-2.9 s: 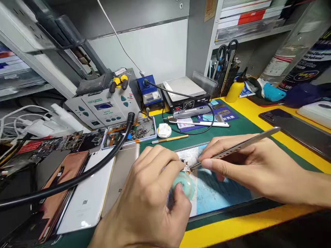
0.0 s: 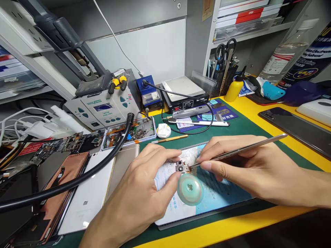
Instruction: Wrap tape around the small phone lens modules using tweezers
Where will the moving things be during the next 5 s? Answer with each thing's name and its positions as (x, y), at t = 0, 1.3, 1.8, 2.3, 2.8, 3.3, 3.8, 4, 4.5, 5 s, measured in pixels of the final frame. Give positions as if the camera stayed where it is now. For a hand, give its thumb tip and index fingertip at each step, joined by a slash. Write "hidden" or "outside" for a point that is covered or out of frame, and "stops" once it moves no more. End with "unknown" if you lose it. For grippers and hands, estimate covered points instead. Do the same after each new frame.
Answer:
metal tweezers: (238, 151) (230, 140) (230, 141) (238, 139) (231, 138) (231, 136) (226, 135) (224, 135) (228, 137) (230, 141)
left hand: (173, 170)/(183, 157) (176, 162)/(177, 151) (176, 161)/(176, 148) (176, 164)/(180, 151) (174, 166)/(180, 151) (174, 166)/(181, 152) (175, 164)/(182, 152) (175, 165)/(182, 154) stops
right hand: (202, 168)/(198, 168) (199, 159)/(198, 158) (200, 160)/(198, 159) (201, 163)/(208, 161) (202, 160)/(203, 157) (202, 156)/(203, 157) (201, 153)/(203, 158) (203, 156)/(204, 157) (199, 156)/(200, 157) (199, 162)/(201, 159)

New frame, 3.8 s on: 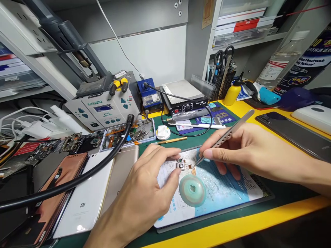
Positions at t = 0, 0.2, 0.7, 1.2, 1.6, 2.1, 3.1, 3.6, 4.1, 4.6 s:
metal tweezers: (225, 138) (223, 138) (226, 139) (229, 143) (232, 145) (234, 147) (235, 148) (236, 151) (236, 149) (238, 151)
right hand: (201, 155)/(203, 160) (202, 158)/(203, 159) (199, 158)/(199, 159) (198, 164)/(200, 160) (202, 164)/(200, 162) (203, 163)/(201, 164) (202, 168)/(199, 166) (202, 169)/(200, 167) (202, 167)/(200, 165) (202, 171)/(198, 166)

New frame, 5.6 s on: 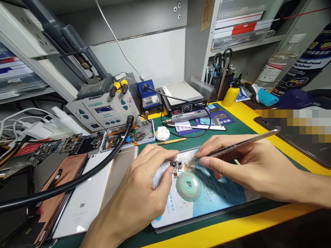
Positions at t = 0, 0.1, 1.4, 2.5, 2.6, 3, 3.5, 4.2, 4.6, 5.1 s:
metal tweezers: (233, 147) (231, 145) (222, 149) (225, 152) (225, 151) (226, 152) (228, 152) stops
left hand: (169, 167)/(181, 157) (170, 167)/(180, 157) (172, 164)/(182, 162) (173, 166)/(182, 167) (173, 165)/(183, 166) (173, 167)/(182, 168) (174, 168)/(183, 165) (173, 167)/(181, 162) stops
right hand: (199, 162)/(198, 163) (198, 162)/(199, 162) (193, 168)/(192, 163) (196, 171)/(193, 167) (195, 170)/(192, 166) (196, 167)/(192, 167) (195, 165)/(194, 167) (195, 162)/(195, 165) stops

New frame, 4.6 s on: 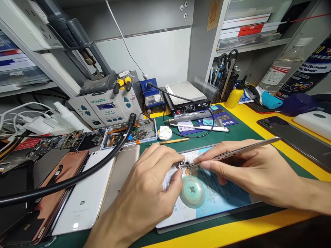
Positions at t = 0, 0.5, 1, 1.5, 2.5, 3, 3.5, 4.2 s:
metal tweezers: (234, 152) (234, 151) (234, 151) (236, 150) (231, 148) (239, 153) (232, 147) (226, 144)
left hand: (177, 168)/(186, 163) (176, 168)/(184, 161) (175, 165)/(181, 161) (173, 163)/(183, 158) (175, 167)/(183, 163) (180, 165)/(189, 175) (181, 164)/(189, 175) (187, 168)/(196, 172)
right hand: (202, 164)/(201, 167) (201, 162)/(200, 166) (200, 165)/(200, 165) (201, 163)/(199, 162) (202, 160)/(201, 161) (203, 166)/(203, 166) (203, 163)/(199, 162) (206, 161)/(202, 156)

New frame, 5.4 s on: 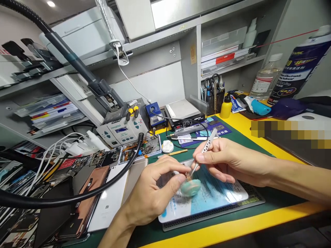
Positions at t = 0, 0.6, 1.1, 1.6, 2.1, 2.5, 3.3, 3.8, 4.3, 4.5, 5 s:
metal tweezers: (204, 151) (208, 147) (220, 138) (213, 140) (209, 143) (209, 143) (209, 142) (222, 149) (226, 157) (225, 161) (232, 193)
round green spool of copper tape: (190, 187) (194, 186) (186, 174) (194, 177) (194, 181) (194, 179) stops
left hand: (183, 176)/(193, 176) (194, 174)/(196, 179) (185, 157)/(187, 162) (184, 157)/(188, 163) (186, 158)/(190, 169) (186, 160)/(190, 169) (186, 163)/(190, 173) (185, 161)/(187, 173) stops
right hand: (195, 158)/(199, 166) (199, 154)/(202, 161) (200, 149)/(200, 151) (198, 149)/(197, 150) (198, 156)/(196, 154) (197, 156)/(196, 158) (198, 154)/(198, 157) (198, 164)/(196, 160) (205, 168)/(195, 163) (205, 169)/(192, 165) (218, 182)/(194, 180)

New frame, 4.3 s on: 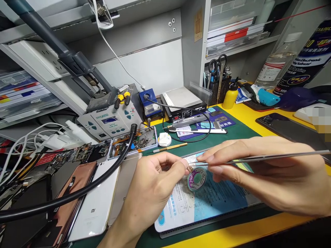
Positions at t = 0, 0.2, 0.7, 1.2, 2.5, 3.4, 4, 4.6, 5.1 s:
metal tweezers: (253, 159) (253, 164) (252, 203) (254, 207) (252, 188) (255, 169) (255, 167) (256, 168) (256, 165)
right hand: (216, 169)/(208, 166) (217, 172)/(204, 170) (229, 184)/(201, 184) (231, 193)/(200, 183) (215, 174)/(206, 176) (215, 168)/(208, 168) stops

